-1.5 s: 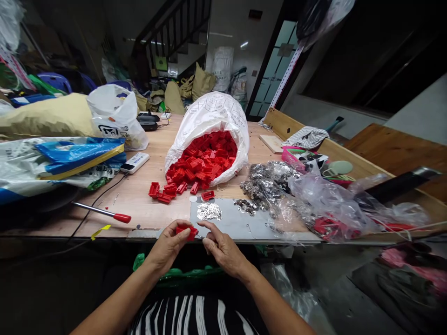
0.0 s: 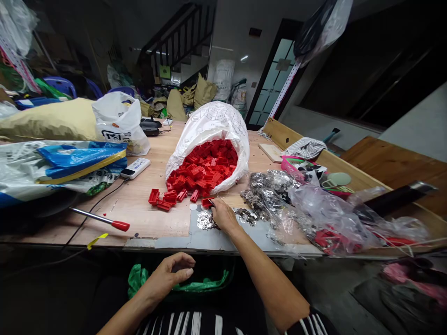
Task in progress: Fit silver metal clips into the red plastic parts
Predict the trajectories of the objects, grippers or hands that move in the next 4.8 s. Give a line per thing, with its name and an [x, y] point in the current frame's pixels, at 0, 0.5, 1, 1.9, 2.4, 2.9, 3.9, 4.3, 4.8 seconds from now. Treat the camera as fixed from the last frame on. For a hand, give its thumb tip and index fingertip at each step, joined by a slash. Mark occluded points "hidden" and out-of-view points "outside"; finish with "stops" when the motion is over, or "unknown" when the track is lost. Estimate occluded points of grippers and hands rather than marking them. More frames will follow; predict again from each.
red plastic part: [207, 203] [191, 245] [185, 246] [191, 247] [192, 252] [193, 258] [197, 268] [201, 248] [199, 258]
small yellow-handled metal pick: hidden hidden hidden [208, 245] [207, 244] [210, 250] [212, 253] [218, 241] [215, 250]
left hand: [194, 270]/[195, 265] [195, 250]/[194, 236] [191, 248]/[186, 238] [194, 253]/[194, 240] [189, 244]/[199, 237] [192, 249]/[204, 242] [198, 255]/[204, 242] [201, 253]/[204, 237] [199, 266]/[203, 253]
right hand: [214, 208]/[208, 202] [205, 244]/[198, 242] [241, 218]/[240, 218] [204, 246]/[201, 247] [205, 245]/[200, 242] [205, 252]/[198, 251] [203, 260]/[208, 255] [208, 244]/[213, 244] [205, 257]/[208, 250]

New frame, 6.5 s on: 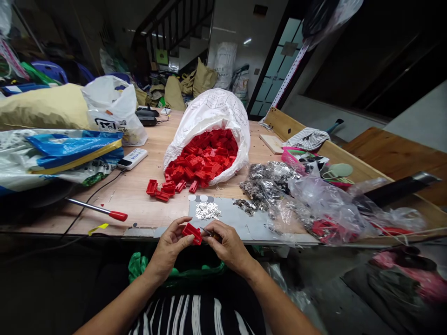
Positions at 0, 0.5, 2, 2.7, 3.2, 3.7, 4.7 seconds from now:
left hand: [193, 235]/[193, 218] [195, 237]/[196, 221] [196, 233]/[201, 219] [195, 238]/[196, 227] [197, 240]/[202, 228] [198, 239]/[201, 229] [187, 231]/[192, 231]
right hand: [204, 236]/[201, 238] [201, 245]/[200, 241] [205, 234]/[201, 234] [211, 240]/[205, 237] [205, 239]/[199, 238] [205, 240]/[199, 237] [200, 240]/[194, 232]

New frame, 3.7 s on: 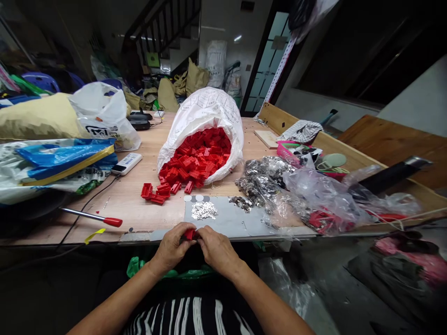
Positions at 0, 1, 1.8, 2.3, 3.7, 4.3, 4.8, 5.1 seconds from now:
red plastic part: [190, 234] [187, 239] [188, 247] [190, 246] hidden hidden hidden hidden
red plastic part: [147, 191] [147, 191] [147, 191] [147, 191] [147, 191] [152, 191] [155, 198] [162, 199]
red plastic part: [157, 199] [157, 199] [157, 199] [157, 199] [157, 199] [161, 200] [165, 214] [163, 214]
left hand: [194, 239]/[196, 229] [182, 231]/[187, 231] [186, 242]/[187, 244] [188, 241]/[191, 240] [170, 209]/[168, 201] [159, 190]/[152, 184] [162, 196]/[158, 189] [166, 196]/[163, 187]
right hand: [201, 240]/[196, 237] [194, 240]/[188, 232] [190, 256]/[190, 246] [193, 246]/[190, 240] [245, 215]/[240, 210] [248, 216]/[244, 213] [241, 215]/[241, 216] [244, 214]/[243, 214]

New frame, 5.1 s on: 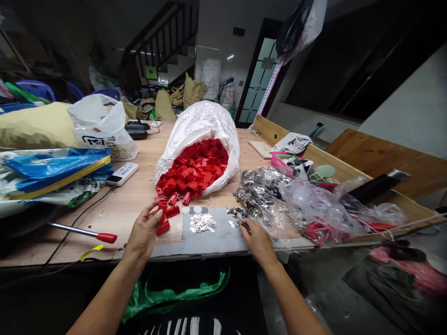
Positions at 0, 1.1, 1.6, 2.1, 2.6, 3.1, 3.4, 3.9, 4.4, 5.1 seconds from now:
red plastic part: [160, 213] [174, 251] [181, 246] [183, 253] [184, 256] [189, 269] [187, 271] [187, 267] [182, 259] [183, 256]
small yellow-handled metal pick: hidden [217, 242] [208, 250] [203, 252] [209, 249] [204, 254] [204, 257] [204, 258] [217, 221] [221, 223]
silver metal clip: hidden [208, 242] [198, 252] [196, 253] [197, 253] hidden hidden hidden hidden hidden
left hand: [164, 210]/[161, 200] [186, 241]/[176, 238] [187, 251]/[184, 235] [188, 258]/[189, 242] [189, 261]/[189, 243] [192, 273]/[195, 257] [192, 277]/[195, 258] [192, 274]/[188, 261] [188, 265]/[181, 256] [189, 261]/[181, 252]
right hand: [243, 226]/[241, 226] [211, 243]/[212, 244] [202, 251]/[202, 252] [198, 254]/[195, 255] [199, 250]/[195, 252] [192, 261]/[200, 255] [197, 265]/[200, 259] [199, 262]/[200, 259] [215, 223]/[214, 223] [219, 225]/[216, 224]

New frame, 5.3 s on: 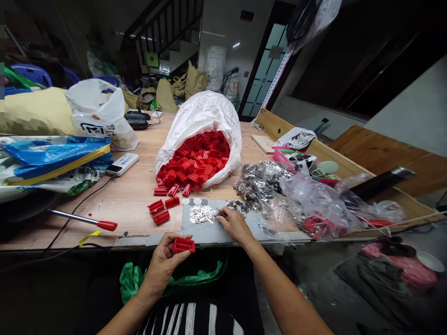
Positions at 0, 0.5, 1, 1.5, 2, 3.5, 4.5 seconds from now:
red plastic part: [184, 245] [184, 242] [186, 239] [186, 237] [187, 236] [188, 234] [186, 245]
small yellow-handled metal pick: [221, 215] [219, 219] [205, 238] [202, 244] [207, 233] hidden hidden
left hand: [189, 249]/[182, 241] [188, 244]/[184, 231] [186, 238]/[187, 223] [187, 236]/[190, 221] [190, 240]/[189, 221] [191, 240]/[195, 228] [181, 239]/[182, 237]
right hand: [218, 216]/[217, 217] [213, 221]/[212, 222] [201, 240]/[195, 240] [201, 245]/[193, 248] [205, 237]/[197, 231] [200, 240]/[196, 240] [194, 251]/[187, 238]

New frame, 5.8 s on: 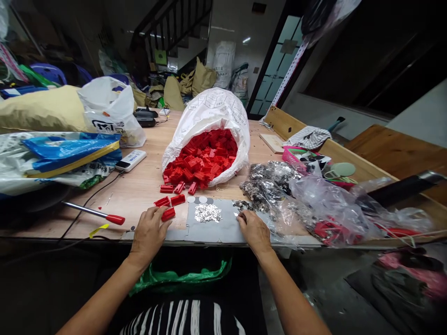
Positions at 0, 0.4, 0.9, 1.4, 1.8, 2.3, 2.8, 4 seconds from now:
red plastic part: [168, 214] [171, 219] [188, 237] [189, 242] [190, 247] [192, 254] [191, 254] [196, 244]
small yellow-handled metal pick: hidden hidden [212, 233] [214, 238] [208, 241] [205, 245] [204, 246] [215, 238]
left hand: [169, 219]/[169, 209] [170, 222]/[171, 220] [185, 241]/[191, 232] [188, 240]/[189, 227] [188, 242]/[193, 236] [192, 245]/[195, 241] [190, 247]/[192, 241] [198, 256]/[199, 237]
right hand: [239, 217]/[239, 218] [235, 216]/[234, 216] [204, 233]/[203, 236] [203, 236]/[203, 240] [203, 241]/[200, 242] [201, 248]/[197, 249] [200, 248]/[196, 251] [203, 240]/[209, 237]

